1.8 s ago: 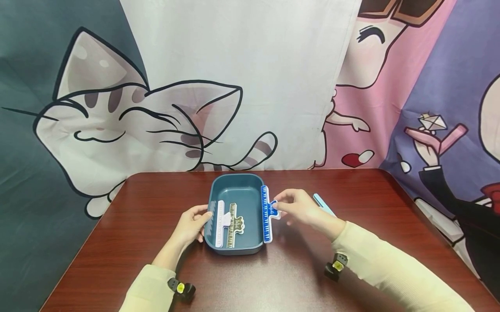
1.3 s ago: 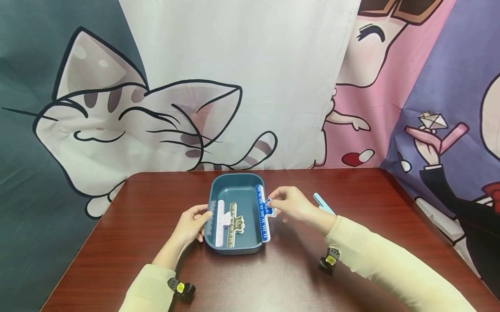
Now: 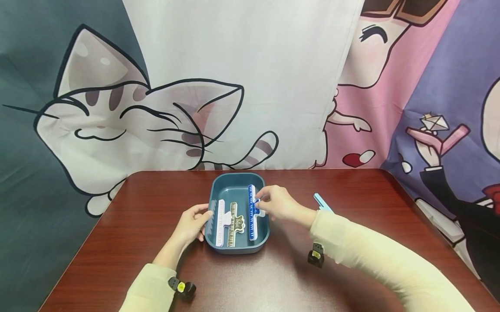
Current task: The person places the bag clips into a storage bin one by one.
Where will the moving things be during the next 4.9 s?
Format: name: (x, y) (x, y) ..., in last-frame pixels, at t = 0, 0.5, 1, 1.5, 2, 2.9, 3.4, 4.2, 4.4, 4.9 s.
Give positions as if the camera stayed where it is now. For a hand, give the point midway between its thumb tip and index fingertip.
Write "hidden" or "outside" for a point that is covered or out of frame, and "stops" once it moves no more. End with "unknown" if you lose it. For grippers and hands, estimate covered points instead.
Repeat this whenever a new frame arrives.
dark blue bag clip: (254, 212) (250, 213) (248, 214) (247, 218) (246, 220) stops
right hand: (255, 204) (250, 205) (247, 206) (245, 208) (243, 210) (243, 213) (245, 217) (239, 217) stops

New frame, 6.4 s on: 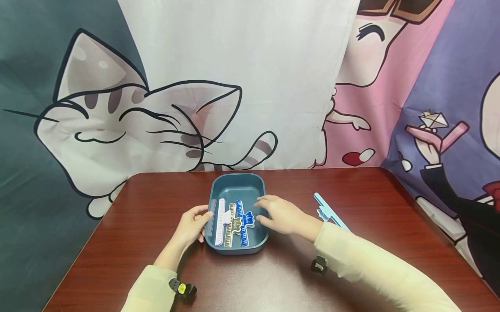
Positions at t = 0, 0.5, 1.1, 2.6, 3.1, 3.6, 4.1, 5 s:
right hand: (255, 213) (260, 214) (269, 215) (289, 215) (295, 215) (303, 213) (310, 213) (322, 215)

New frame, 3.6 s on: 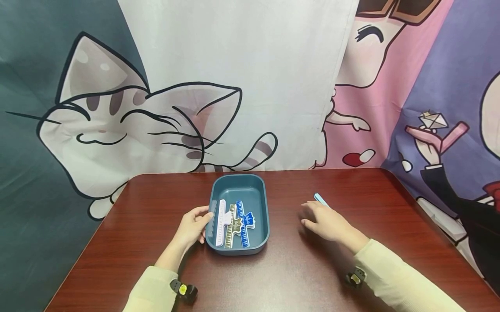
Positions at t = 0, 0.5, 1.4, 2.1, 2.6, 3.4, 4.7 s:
light blue bag clip: (323, 202) (323, 202) (323, 202) (325, 205) (327, 207) (331, 212) (335, 212)
right hand: (303, 213) (311, 214) (322, 215) (326, 215) (328, 206) (328, 211) (334, 202)

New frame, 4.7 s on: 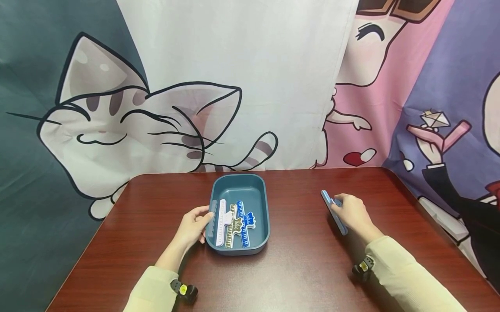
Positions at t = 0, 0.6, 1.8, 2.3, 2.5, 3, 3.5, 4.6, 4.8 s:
light blue bag clip: (334, 212) (332, 213) (317, 213) (311, 213) (309, 212) (304, 213) (299, 213) (282, 212) (280, 212)
right hand: (335, 201) (332, 202) (324, 204) (318, 205) (316, 206) (312, 205) (306, 205) (290, 205) (288, 204)

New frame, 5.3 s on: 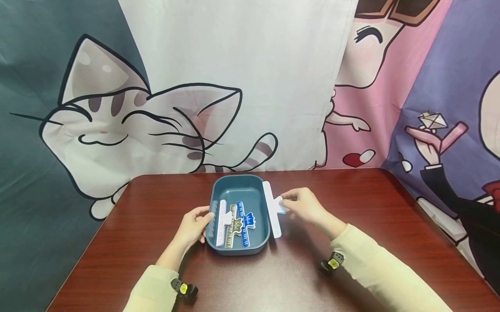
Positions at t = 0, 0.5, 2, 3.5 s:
light blue bag clip: (273, 209) (265, 209) (247, 213) (241, 222)
right hand: (280, 201) (272, 201) (252, 205) (243, 211)

